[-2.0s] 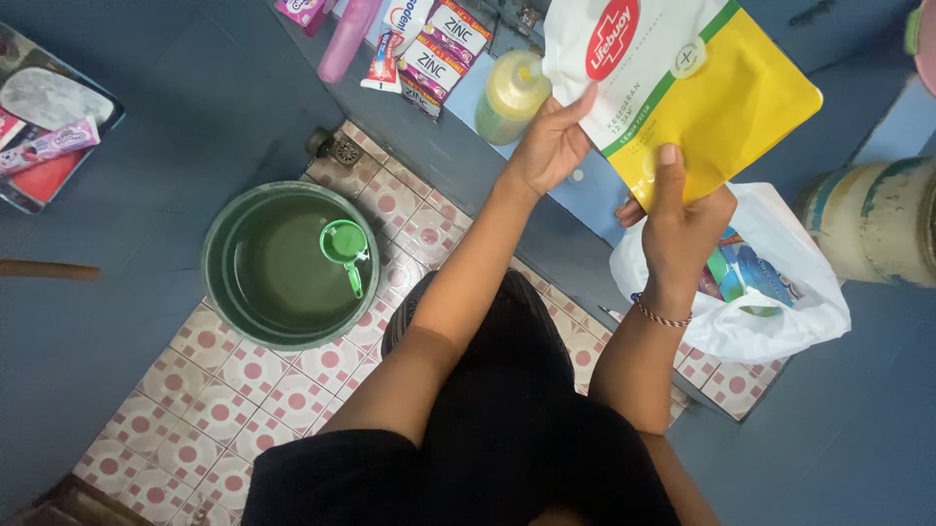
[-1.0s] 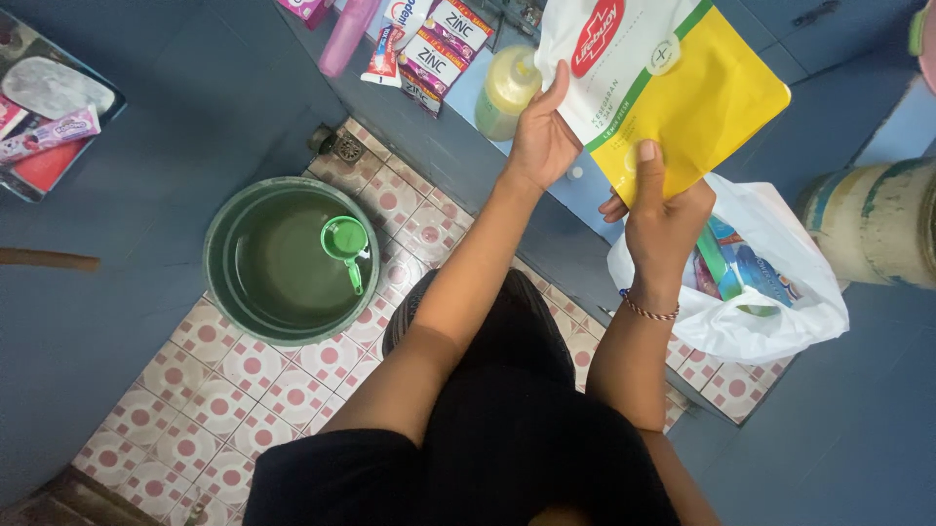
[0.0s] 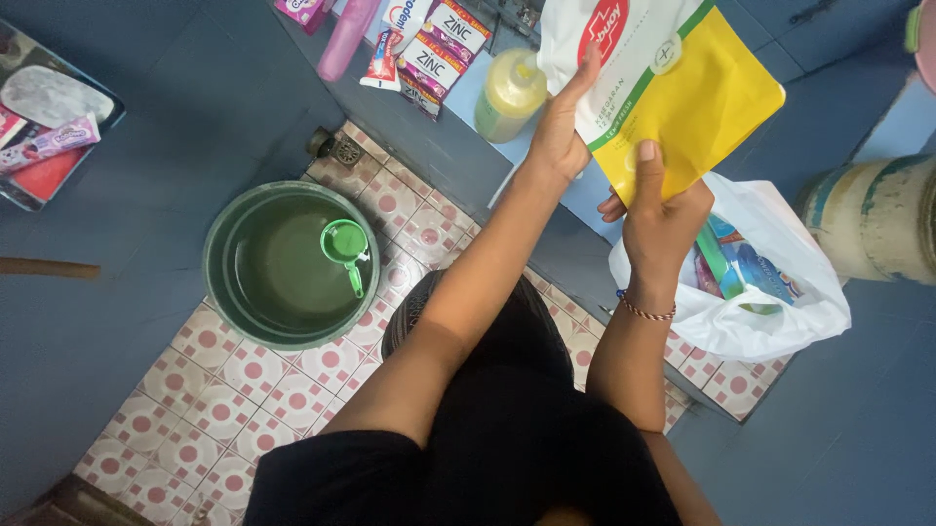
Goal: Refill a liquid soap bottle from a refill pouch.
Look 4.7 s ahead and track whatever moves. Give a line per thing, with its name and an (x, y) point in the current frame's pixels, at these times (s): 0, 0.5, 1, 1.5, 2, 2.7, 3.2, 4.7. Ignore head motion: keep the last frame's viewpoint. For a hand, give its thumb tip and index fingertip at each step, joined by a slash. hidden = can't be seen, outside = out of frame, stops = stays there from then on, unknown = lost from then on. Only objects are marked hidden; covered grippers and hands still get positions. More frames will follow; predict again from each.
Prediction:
left hand: (588, 57)/(613, 39) (567, 49)/(613, 37) (544, 56)/(595, 41) (548, 52)/(590, 44) (546, 49)/(590, 41) (548, 48)/(596, 40) stops

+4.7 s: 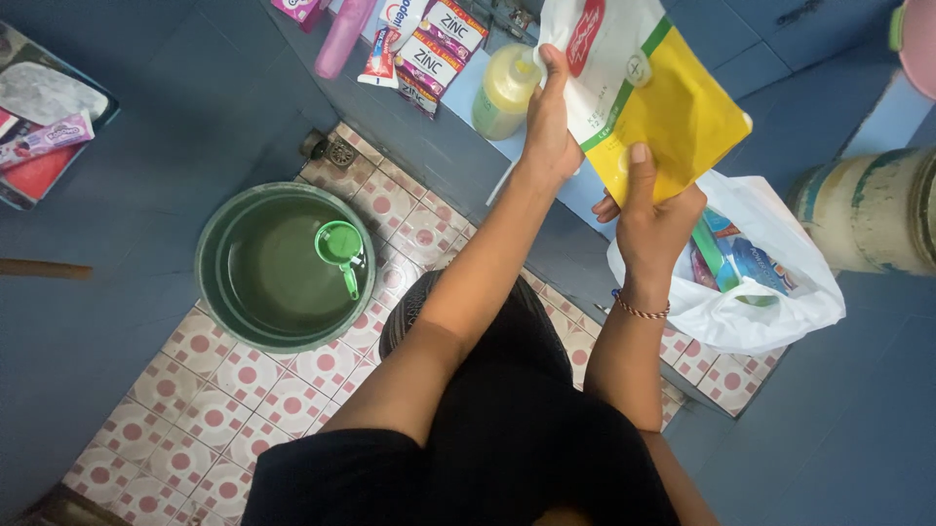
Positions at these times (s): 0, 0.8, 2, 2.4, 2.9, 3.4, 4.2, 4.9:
white and yellow Lifebuoy refill pouch: (639, 88) (666, 82) (670, 80) (671, 85) (678, 81) (672, 79) stops
left hand: (546, 49)/(594, 39) (542, 50)/(593, 33) (549, 51)/(594, 39) (552, 46)/(597, 35) (554, 45)/(599, 32) (608, 80)/(602, 44) (571, 57)/(609, 47) (567, 53)/(597, 36)
right hand: (640, 146)/(623, 160) (664, 144)/(652, 153) (662, 140)/(653, 145) (662, 146)/(649, 155) (666, 144)/(650, 151) (661, 142)/(645, 150) (653, 143)/(639, 159) (656, 146)/(640, 159)

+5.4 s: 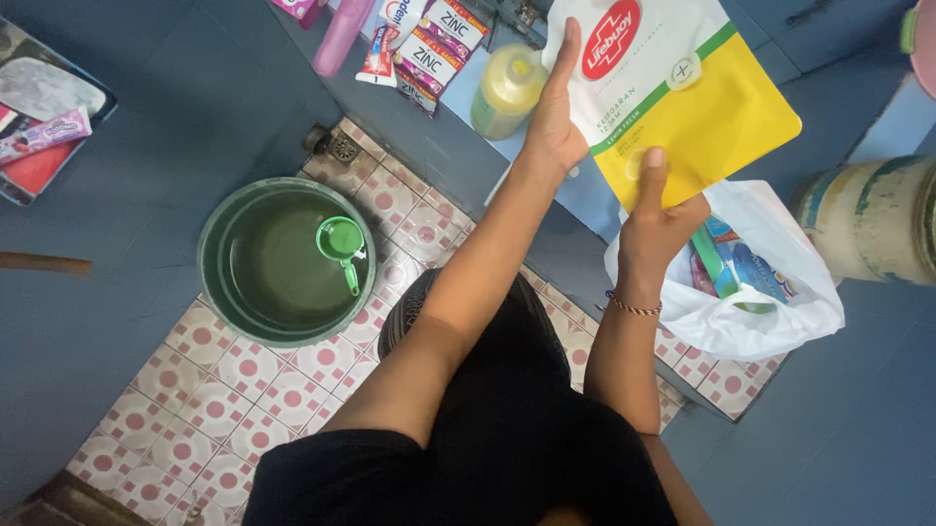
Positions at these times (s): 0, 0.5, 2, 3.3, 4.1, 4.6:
white and yellow Lifebuoy refill pouch: (670, 88) (670, 87) (647, 35) outside outside outside
left hand: (566, 31)/(621, 20) (577, 32)/(613, 20) outside outside outside outside
right hand: (659, 152)/(644, 157) (661, 150)/(646, 153) (694, 48)/(689, 61) outside outside outside

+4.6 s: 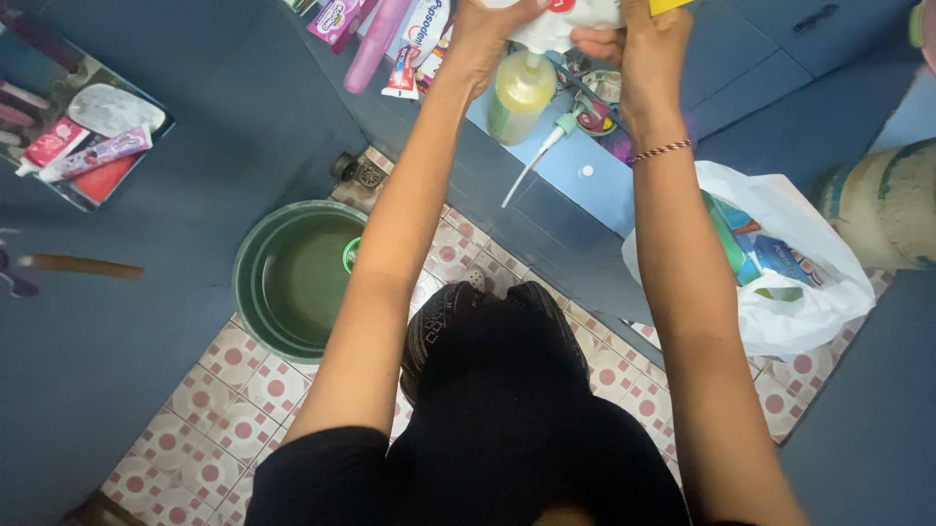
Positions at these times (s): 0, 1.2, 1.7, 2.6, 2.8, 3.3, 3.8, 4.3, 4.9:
white and yellow Lifebuoy refill pouch: (573, 18) (562, 17) (562, 18) (558, 17) (559, 17) (560, 17) (563, 17) (565, 18) (631, 28)
left hand: (541, 3)/outside (537, 4)/outside (549, 14)/outside (546, 14)/(536, 5) (545, 16)/(534, 6) (547, 15)/(536, 5) (539, 11)/(538, 17) outside (477, 9)/outside
right hand: outside outside outside outside outside outside outside outside (662, 19)/(626, 26)

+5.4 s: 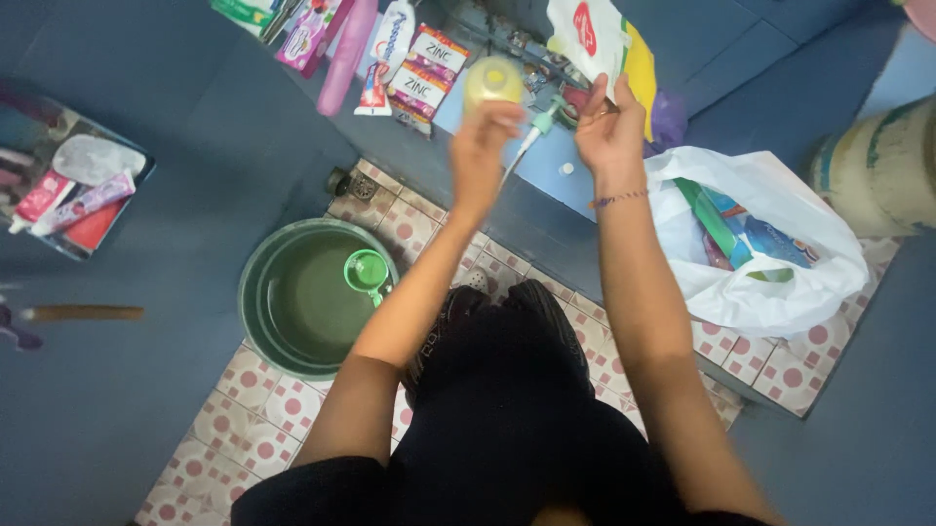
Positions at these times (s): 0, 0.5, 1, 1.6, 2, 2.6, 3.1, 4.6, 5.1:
white and yellow Lifebuoy refill pouch: (603, 47) (641, 106) (699, 196) (667, 195) (489, 180) (537, 191) (627, 228) (648, 221) (642, 223)
small white cap: (567, 168) (567, 168) (567, 168) (567, 168) (567, 168) (604, 207) (684, 270) hidden hidden
left hand: (504, 121)/(513, 112) (590, 97)/(603, 96) (636, 245)/(637, 218) (639, 267)/(634, 245) (502, 233)/(495, 225) (534, 262)/(526, 245) (599, 270)/(591, 261) (605, 251)/(605, 271) (605, 254)/(600, 274)
right hand: (627, 71)/(611, 62) (621, 188)/(588, 170) (708, 235)/(708, 209) (659, 278)/(672, 225) (626, 219)/(625, 196) (606, 214)/(613, 202) (686, 278)/(692, 267) (659, 310)/(658, 262) (635, 306)/(628, 277)

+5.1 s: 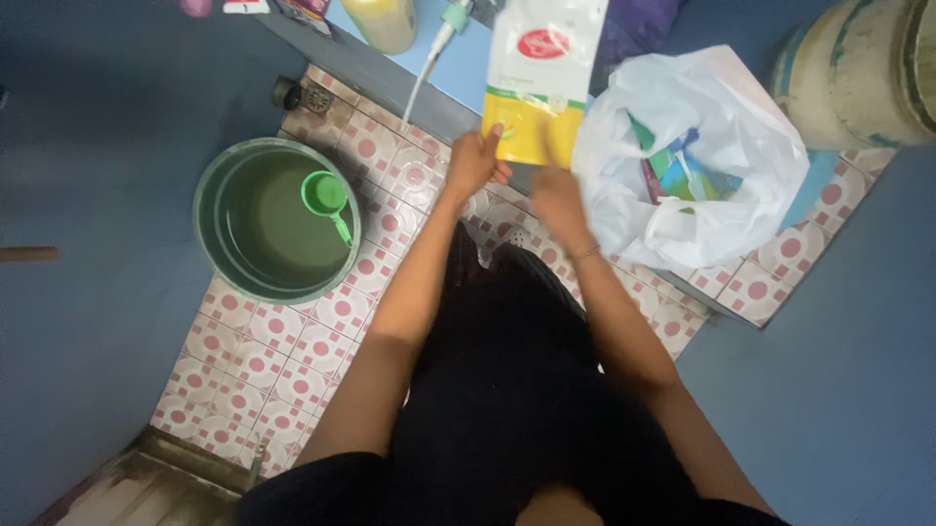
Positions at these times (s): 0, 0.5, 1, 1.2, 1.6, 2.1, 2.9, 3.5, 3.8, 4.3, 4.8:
white and yellow Lifebuoy refill pouch: (540, 80) (542, 82) (544, 83) (538, 87) (536, 82) (535, 78) (538, 78) (535, 75) (531, 70) (528, 74) (517, 93)
small white cap: hidden hidden hidden hidden hidden hidden (528, 106) (526, 91) (547, 106) (582, 131) hidden
left hand: (501, 124)/(506, 150) (500, 127)/(506, 154) (502, 132)/(508, 154) (501, 144)/(513, 158) (510, 122)/(517, 129) (498, 106)/(504, 117) (472, 91)/(489, 121) (476, 93)/(481, 113) (475, 92)/(479, 115) (472, 93)/(480, 111) (462, 112)/(465, 126)
right hand: (535, 180)/(528, 148) (535, 166)/(524, 117) (567, 174)/(561, 125) (562, 178)/(562, 125) (559, 175)/(556, 119) (542, 149)/(535, 131) (491, 133)/(482, 115) (494, 121)/(478, 90) (486, 83)/(480, 52) (532, 135)/(535, 99) (525, 144)/(529, 103)

